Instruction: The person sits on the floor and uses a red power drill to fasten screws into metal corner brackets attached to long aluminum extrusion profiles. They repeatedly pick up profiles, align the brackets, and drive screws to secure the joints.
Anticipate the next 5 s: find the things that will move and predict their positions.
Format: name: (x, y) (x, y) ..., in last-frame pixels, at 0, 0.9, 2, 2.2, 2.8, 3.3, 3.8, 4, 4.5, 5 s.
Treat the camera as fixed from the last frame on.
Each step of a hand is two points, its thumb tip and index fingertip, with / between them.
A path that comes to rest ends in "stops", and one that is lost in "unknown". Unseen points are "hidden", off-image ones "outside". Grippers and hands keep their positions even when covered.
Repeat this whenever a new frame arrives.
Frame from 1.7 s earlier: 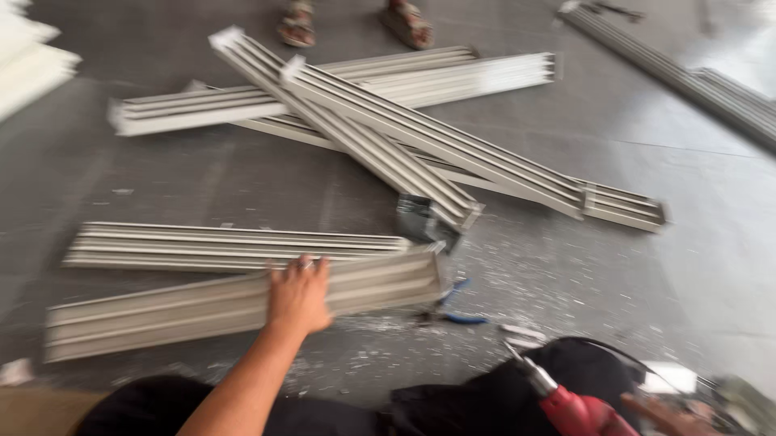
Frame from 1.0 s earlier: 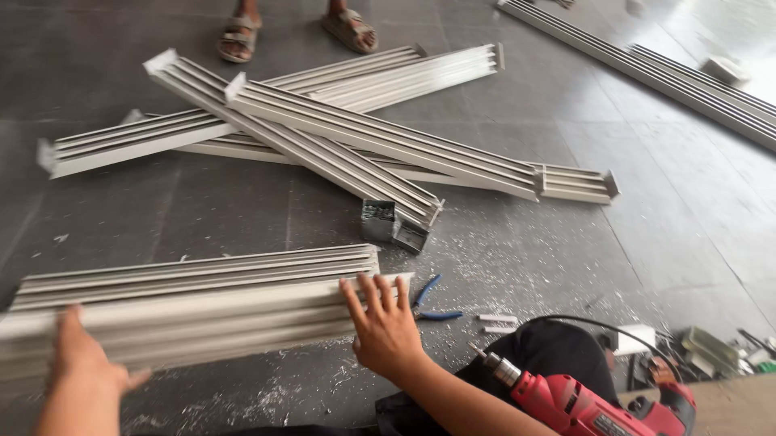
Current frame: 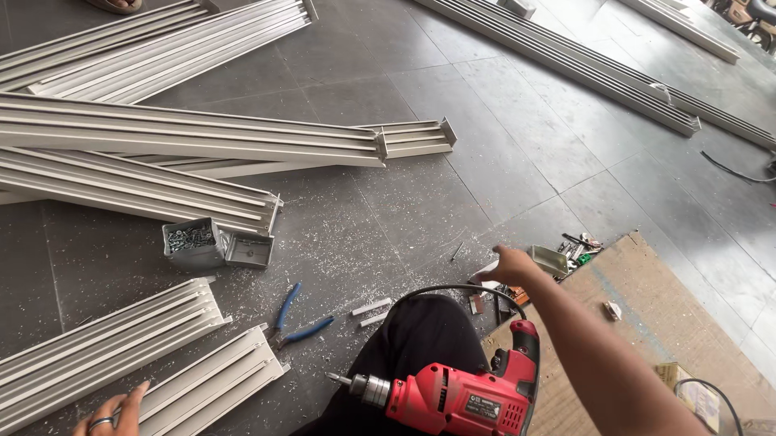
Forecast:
ribbed aluminum profile: (182, 402) outside outside outside outside stops
metal corner bracket: (487, 271) (139, 435) (215, 388) (209, 394) (209, 393) (206, 401) (205, 390) stops
left hand: (137, 406)/(145, 378) outside/(94, 407) outside/(118, 400) outside/(121, 398) outside/(137, 394) (271, 412)/(218, 342) (270, 401)/(228, 340) (278, 399)/(232, 337) (279, 397)/(242, 340) (280, 399)/(242, 345)
right hand: (474, 280)/(495, 247) (234, 311)/(239, 317) (272, 343)/(277, 336) (268, 352)/(272, 343) (268, 362)/(276, 355) (277, 339)/(283, 331) (261, 359)/(261, 345) (285, 327)/(282, 321) (298, 354)/(290, 327) (208, 243)/(191, 232)

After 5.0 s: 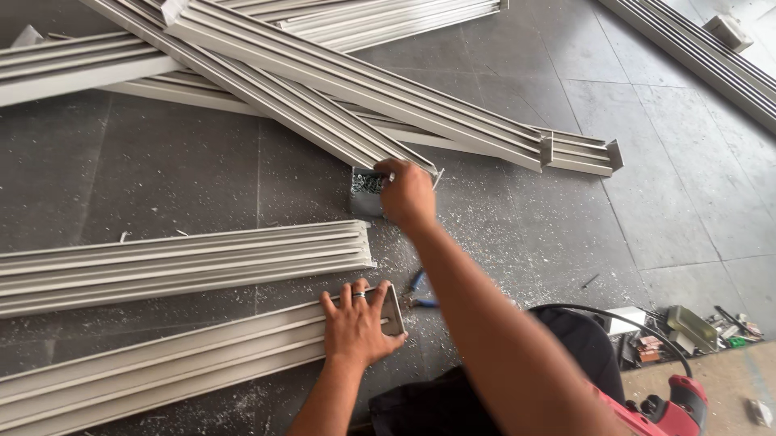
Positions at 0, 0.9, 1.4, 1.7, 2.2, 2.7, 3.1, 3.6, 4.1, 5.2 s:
red power drill: (643, 414) (643, 414) (643, 414) (643, 414) (643, 414) (561, 387) (478, 333) (488, 314) (485, 316) (473, 314)
small screw: hidden (424, 206) (470, 339) (468, 339) (463, 336) (436, 322) (391, 319) (386, 298) (387, 298) hidden
left hand: (402, 341)/(381, 282) (404, 340)/(382, 271) (407, 336)/(380, 270) (403, 334)/(377, 270) (403, 334)/(380, 272) (405, 340)/(382, 279) (405, 339)/(386, 280) (405, 319)/(383, 288) (393, 303)/(382, 292) (408, 341)/(383, 276)
right hand: (388, 184)/(377, 170) (426, 194)/(424, 193) (469, 322)/(458, 324) (469, 335)/(459, 339) outside/(584, 374) (614, 432)/(569, 357) (518, 379)/(474, 303) (525, 346)/(493, 284) (519, 344)/(483, 283) (499, 342)/(467, 280)

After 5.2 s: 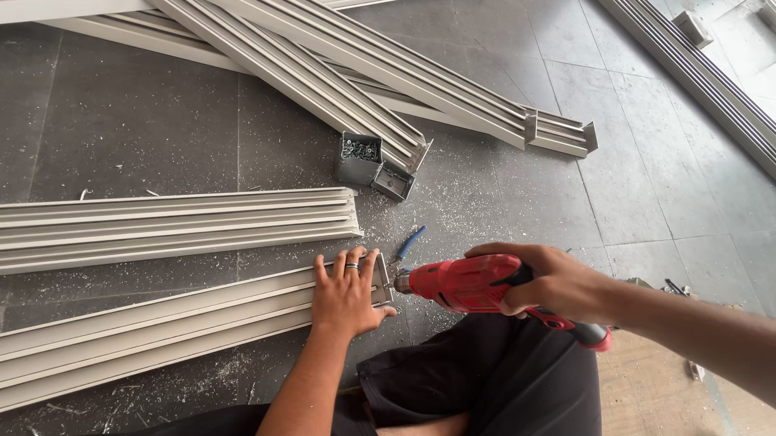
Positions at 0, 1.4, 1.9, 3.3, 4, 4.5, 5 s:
red power drill: (485, 286) (429, 301) (429, 298) (493, 280) (516, 248) (534, 222) (527, 223)
left hand: (396, 313)/(371, 249) (390, 320)/(374, 255) (390, 319)/(376, 253) (385, 298)/(370, 237) (402, 308)/(370, 241) (397, 173)/(393, 181) (403, 183)/(396, 183)
right hand: (502, 312)/(466, 254) (478, 328)/(412, 292) (478, 327)/(403, 293) (497, 278)/(478, 274) (534, 244)/(497, 241) (551, 227)/(512, 216) (545, 234)/(503, 225)

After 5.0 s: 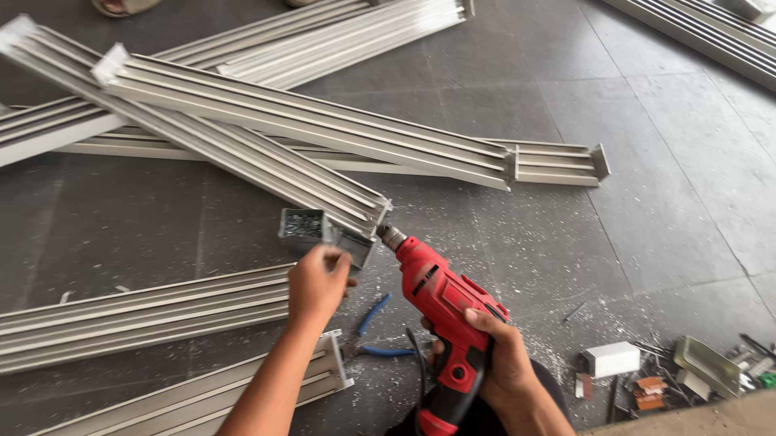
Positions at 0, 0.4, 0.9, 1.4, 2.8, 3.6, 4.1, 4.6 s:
red power drill: (449, 303) (390, 357) (361, 372) (366, 362) (338, 329) (309, 345) (327, 345) (320, 345)
small screw: hidden (261, 307) (238, 322) (254, 330) hidden hidden hidden hidden
left hand: (345, 259)/(341, 259) (245, 307)/(255, 304) (223, 323)/(235, 318) (242, 328)/(253, 330) (329, 400)/(318, 326) (331, 410)/(333, 332) stops
right hand: (470, 315)/(439, 301) (411, 386)/(385, 350) (361, 407)/(360, 359) (369, 421)/(355, 337) (313, 374)/(320, 314) (306, 363)/(271, 337) (327, 374)/(290, 341) (326, 371)/(284, 344)

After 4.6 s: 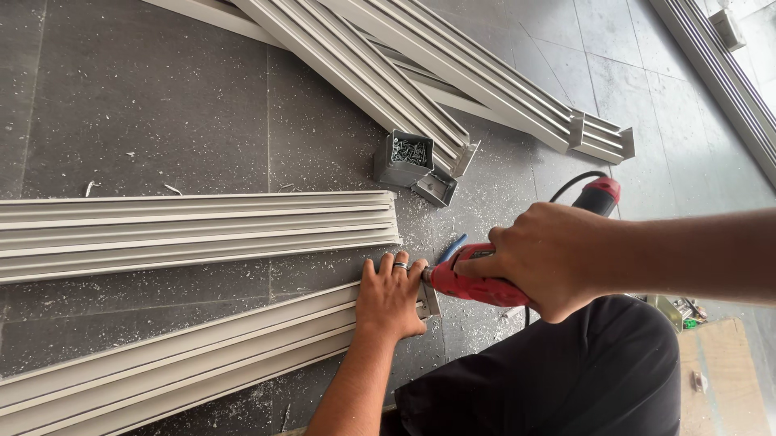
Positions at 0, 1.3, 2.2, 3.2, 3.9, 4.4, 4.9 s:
ribbed aluminum profile: (206, 366) (185, 372) (390, 44) (357, 112) stops
ribbed aluminum profile: (188, 233) (188, 233) (188, 233) hidden (270, 319) (183, 406) (174, 419)
red power drill: (491, 274) (622, 416) stops
metal corner bracket: (428, 298) (448, 284) hidden (570, 87) stops
metal corner bracket: (622, 303) (622, 303) (622, 303) (622, 303) (711, 253) (443, 248) (454, 290)
left hand: (418, 328)/(420, 259) (332, 345)/(339, 273) (296, 277)/(257, 221) unknown
right hand: (545, 298)/(460, 269) (594, 377)/(577, 315) (513, 129)/(542, 67) (618, 277)/(629, 262) (719, 220)/(661, 229) (429, 249)/(424, 248) (440, 295)/(439, 289)

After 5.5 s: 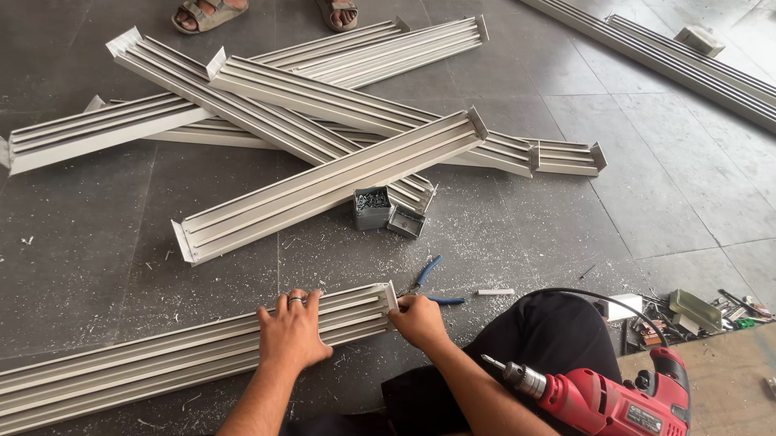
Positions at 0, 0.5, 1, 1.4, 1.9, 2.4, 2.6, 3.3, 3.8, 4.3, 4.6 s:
blue-handled pliers: (429, 287) (429, 287) (407, 287) stops
left hand: (325, 356)/(311, 290) (355, 356)/(335, 288) (390, 334)/(369, 279) (389, 333)/(372, 279) (387, 334)/(371, 278) (385, 332)/(371, 277) (389, 334)/(369, 274) (393, 327)/(374, 274) (388, 333)/(367, 280) (391, 336)/(371, 282) (398, 335)/(373, 283)
right hand: (394, 312)/(395, 307) (404, 304)/(410, 307) (407, 303)/(398, 280) (412, 307)/(404, 281) (410, 312)/(399, 286) (406, 307)/(398, 282) (409, 305)/(400, 282) (394, 299)/(392, 283) (372, 197)/(357, 197) (365, 198)/(368, 194) (406, 219)/(409, 218)

